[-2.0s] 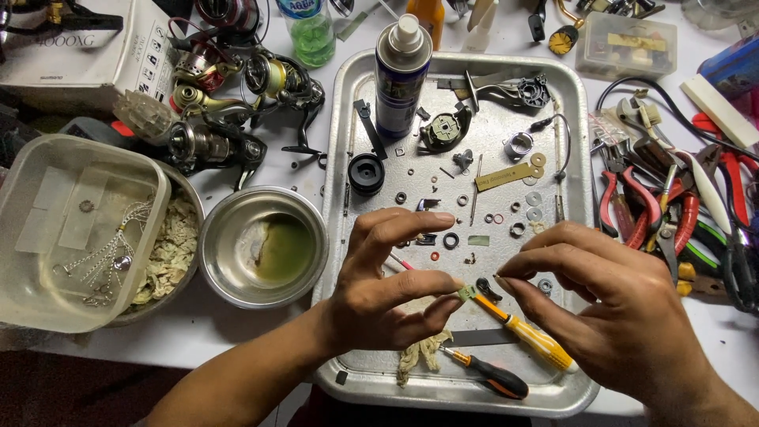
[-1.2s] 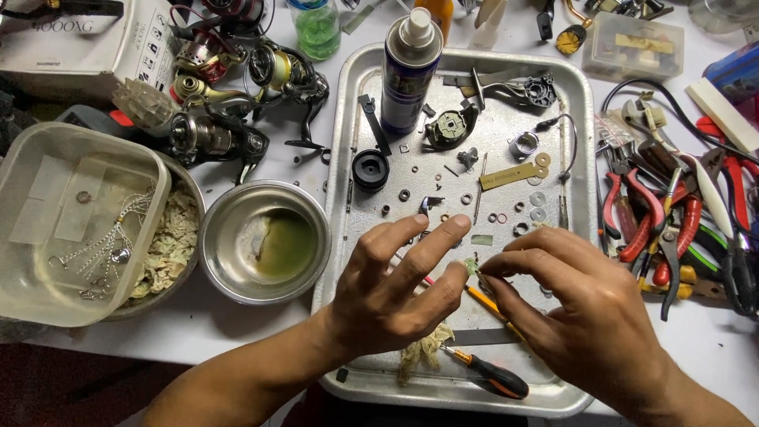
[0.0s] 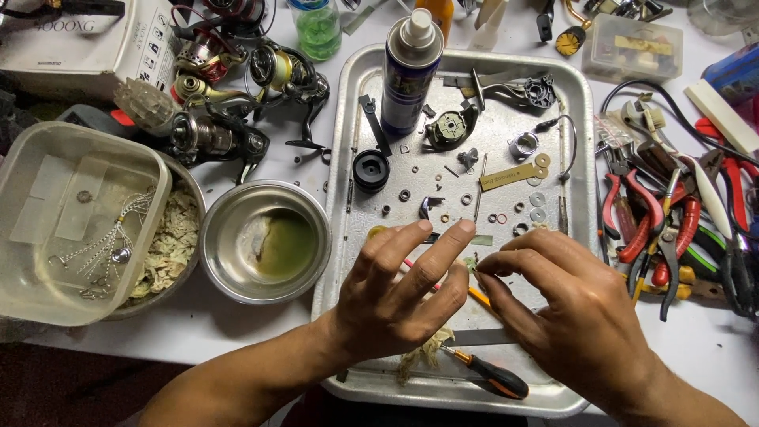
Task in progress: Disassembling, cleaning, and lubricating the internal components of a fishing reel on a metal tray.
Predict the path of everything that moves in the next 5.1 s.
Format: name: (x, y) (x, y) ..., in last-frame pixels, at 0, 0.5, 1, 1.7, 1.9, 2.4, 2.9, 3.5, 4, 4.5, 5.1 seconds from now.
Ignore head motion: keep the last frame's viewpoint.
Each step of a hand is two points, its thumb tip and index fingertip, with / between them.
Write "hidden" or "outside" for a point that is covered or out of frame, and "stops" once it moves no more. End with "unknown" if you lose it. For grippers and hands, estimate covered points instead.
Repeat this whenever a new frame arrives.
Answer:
small pale green reel part: (470, 263) (470, 264) (472, 265) (472, 265) (472, 265) (472, 265) (471, 263) (477, 274) stops
left hand: (460, 265)/(457, 271) (459, 263)/(456, 272) (460, 266)/(456, 272) (460, 266)/(456, 272) (458, 267)/(457, 272) (461, 266)/(457, 272) (455, 265)/(454, 270) (453, 277)/(458, 282) (458, 290)/(463, 282) stops
right hand: (476, 275)/(485, 268) (477, 278)/(485, 268) (480, 278)/(486, 270) (479, 277)/(485, 271) (480, 277)/(485, 268) (479, 277)/(485, 268) (485, 281)/(497, 269) (482, 292)/(485, 283) (485, 292)/(489, 287) (489, 293)/(485, 291) (483, 295)/(484, 288)

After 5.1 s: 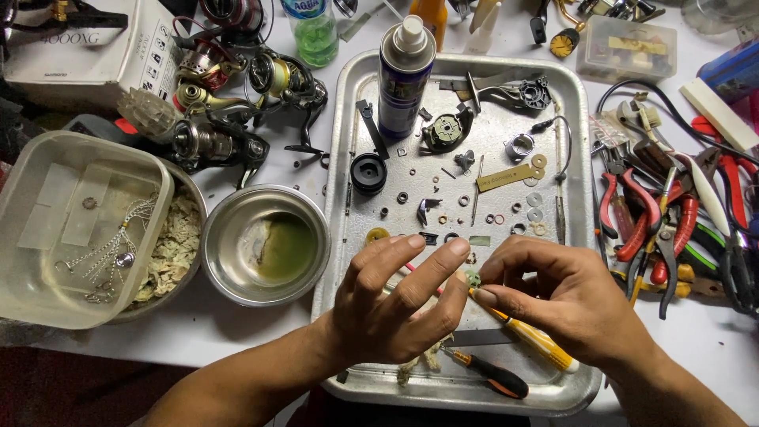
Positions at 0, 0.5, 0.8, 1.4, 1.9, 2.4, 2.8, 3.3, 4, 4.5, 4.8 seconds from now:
small pale green reel part: (472, 280) (473, 280) (472, 280) (471, 281) (470, 279) (467, 268) (469, 269) (470, 274) (470, 271) (460, 254) (460, 256)
left hand: (450, 294)/(460, 285) (454, 297)/(460, 285) (452, 294)/(460, 285) (455, 292)/(461, 290) (455, 292)/(457, 287) (453, 271)/(450, 271) (455, 266)/(455, 261) (461, 279)/(460, 267) (464, 278)/(455, 263) (451, 261)/(449, 248) (453, 262)/(448, 247)
right hand: (479, 295)/(481, 289) (486, 290)/(479, 287) (485, 289)/(482, 288) (479, 288)/(484, 292) (478, 286)/(483, 292) (491, 276)/(487, 246) (479, 275)/(474, 260) (478, 280)/(475, 262) (478, 280)/(472, 255) (469, 277)/(463, 258) (474, 271)/(459, 262)

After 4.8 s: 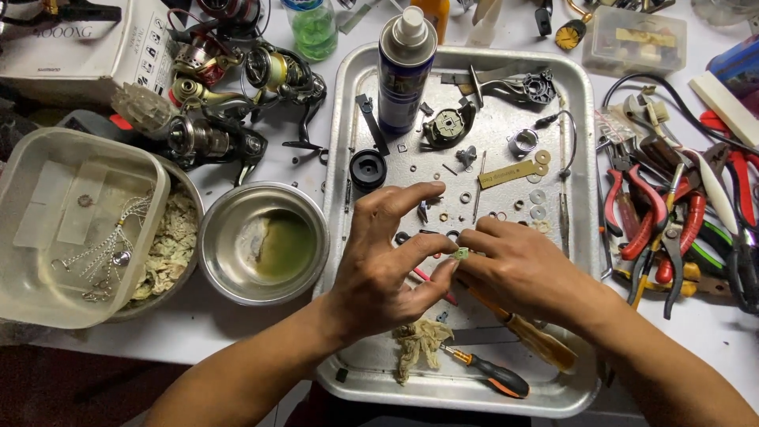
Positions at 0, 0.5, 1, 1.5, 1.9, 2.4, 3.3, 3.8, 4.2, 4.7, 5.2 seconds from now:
small pale green reel part: (461, 254) (462, 254) (469, 273) (473, 282) (472, 279) (471, 279) (479, 298) (478, 297) (480, 298) (479, 298) (474, 283)
left hand: (453, 261)/(448, 247) (454, 261)/(449, 249) (459, 276)/(458, 263) (464, 287)/(462, 271) (466, 284)/(462, 269) (465, 285)/(461, 270) (470, 301)/(466, 287) (473, 296)/(466, 287) (472, 299)/(467, 288) (474, 299)/(468, 288) (467, 285)/(465, 276)
right hand: (475, 268)/(460, 260) (465, 272)/(460, 262) (471, 270)/(468, 266) (508, 290)/(507, 275) (487, 289)/(491, 274) (484, 287)/(488, 273) (498, 307)/(492, 283) (490, 307)/(489, 282) (497, 301)/(494, 279) (499, 297)/(495, 276) (480, 290)/(481, 271)

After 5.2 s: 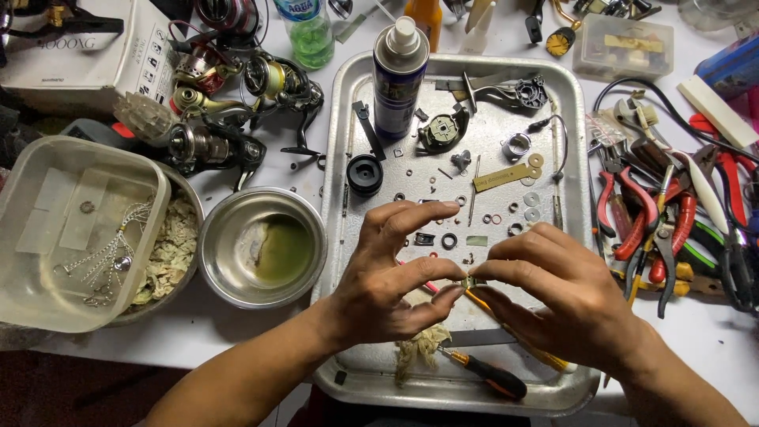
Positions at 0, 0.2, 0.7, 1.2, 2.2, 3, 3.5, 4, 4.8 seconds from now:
right hand: (475, 289)/(475, 270) (473, 289)/(475, 270) (479, 288)/(479, 266) (477, 288)/(481, 268) (490, 280)/(493, 252) (510, 275)/(521, 276) (500, 280)/(501, 277) (478, 283)/(484, 274) (493, 280)/(497, 271)

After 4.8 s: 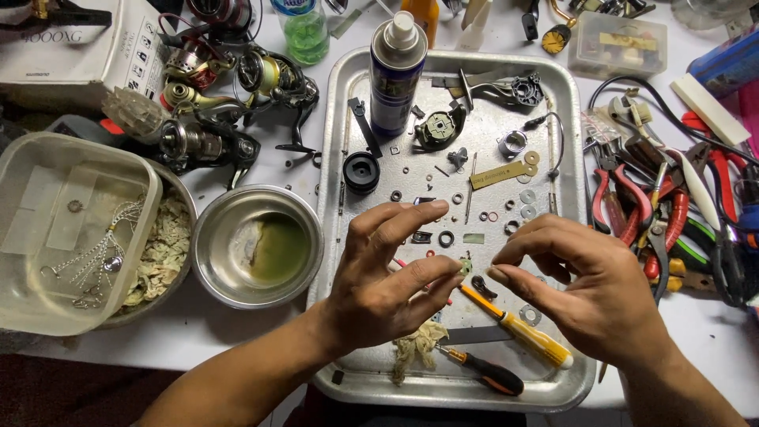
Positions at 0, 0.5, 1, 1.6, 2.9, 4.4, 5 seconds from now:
left hand: (460, 269)/(449, 265) (465, 275)/(453, 265) (462, 275)/(453, 268) (463, 275)/(455, 265) (463, 282)/(457, 269) stops
right hand: (492, 278)/(496, 269) (475, 276)/(489, 269) (475, 274)/(490, 266) (471, 277)/(475, 260) (488, 282)/(477, 269) (494, 284)/(484, 268) (476, 287)/(475, 266)

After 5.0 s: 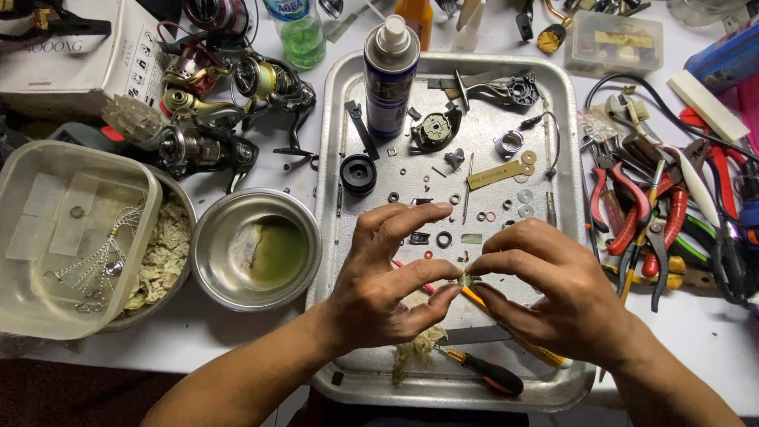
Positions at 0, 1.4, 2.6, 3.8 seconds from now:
right hand: (472, 287)/(470, 266) (514, 288)/(511, 272) (509, 282)/(519, 271) (483, 300)/(487, 288)

